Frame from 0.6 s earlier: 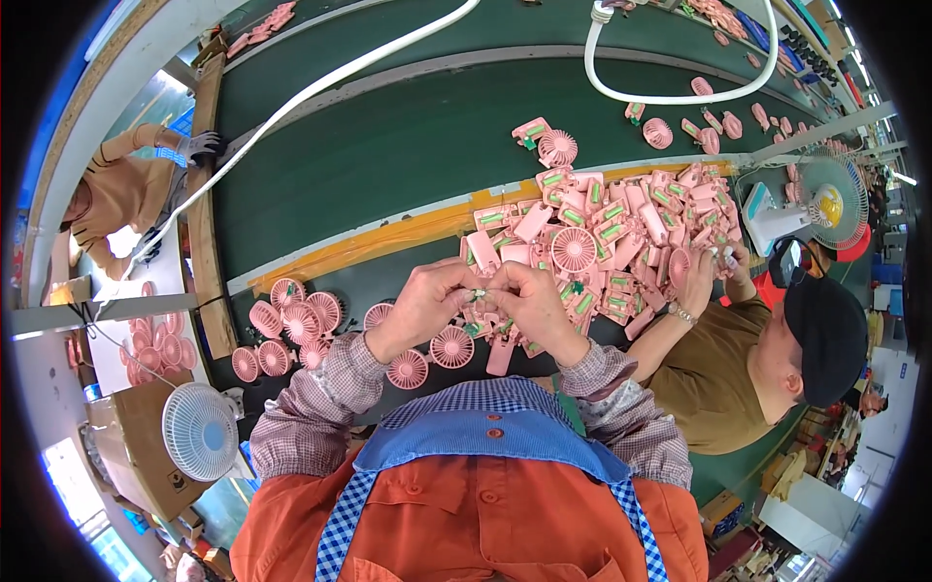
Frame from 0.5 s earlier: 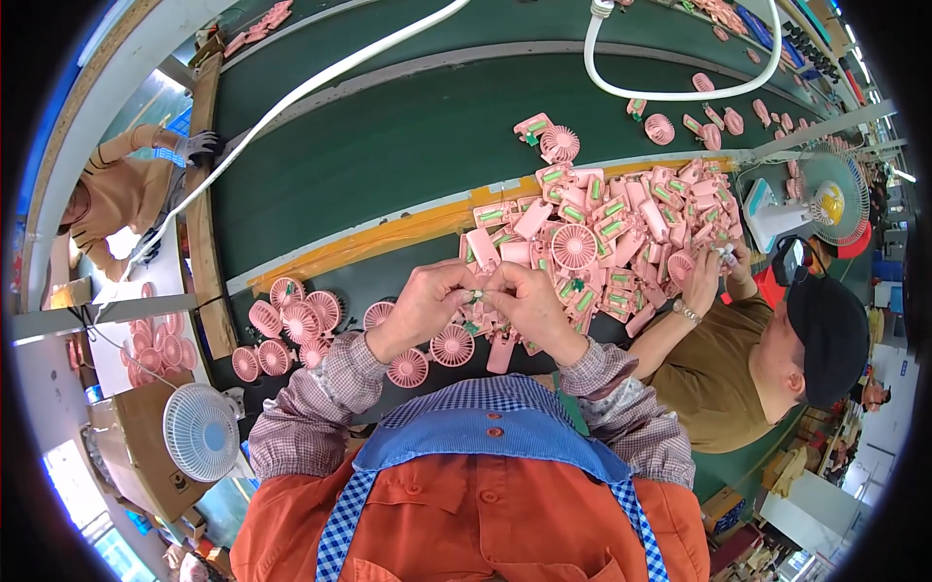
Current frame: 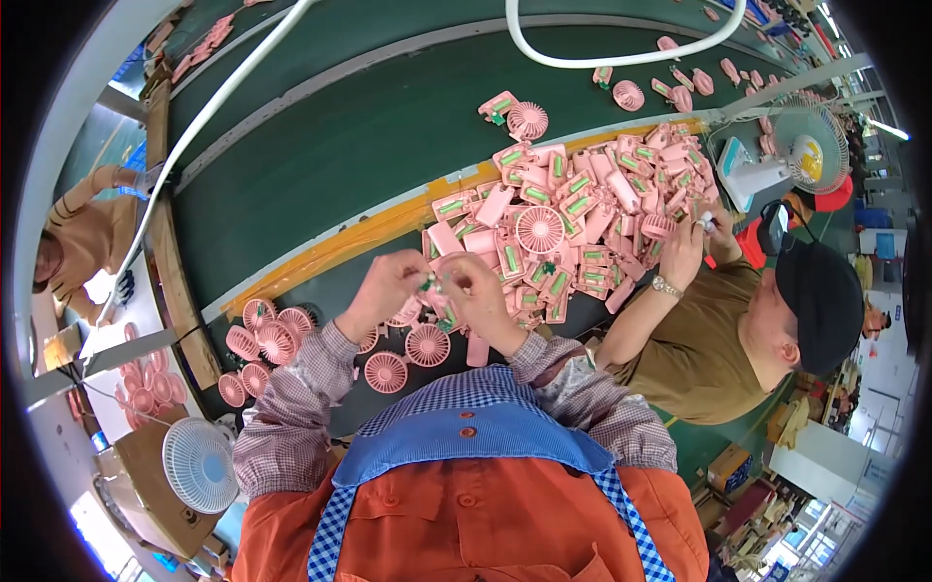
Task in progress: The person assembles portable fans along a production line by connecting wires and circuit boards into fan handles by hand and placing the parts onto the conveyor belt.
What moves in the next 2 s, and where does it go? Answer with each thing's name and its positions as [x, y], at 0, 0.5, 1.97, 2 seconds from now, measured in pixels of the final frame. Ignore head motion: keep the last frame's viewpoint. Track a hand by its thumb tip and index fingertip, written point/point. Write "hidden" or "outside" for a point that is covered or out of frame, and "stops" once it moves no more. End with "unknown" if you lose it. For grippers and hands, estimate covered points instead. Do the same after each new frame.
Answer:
pink fan handle with wired circuit board and fan head: [428, 292] [410, 151] [367, 155] [367, 155]
left hand: [423, 275]/[424, 274] [387, 137]/[393, 135] [374, 293]/[375, 287] [374, 292]/[374, 286]
right hand: [449, 285]/[450, 278] [499, 249]/[503, 232] [464, 280]/[456, 279] [462, 283]/[455, 281]

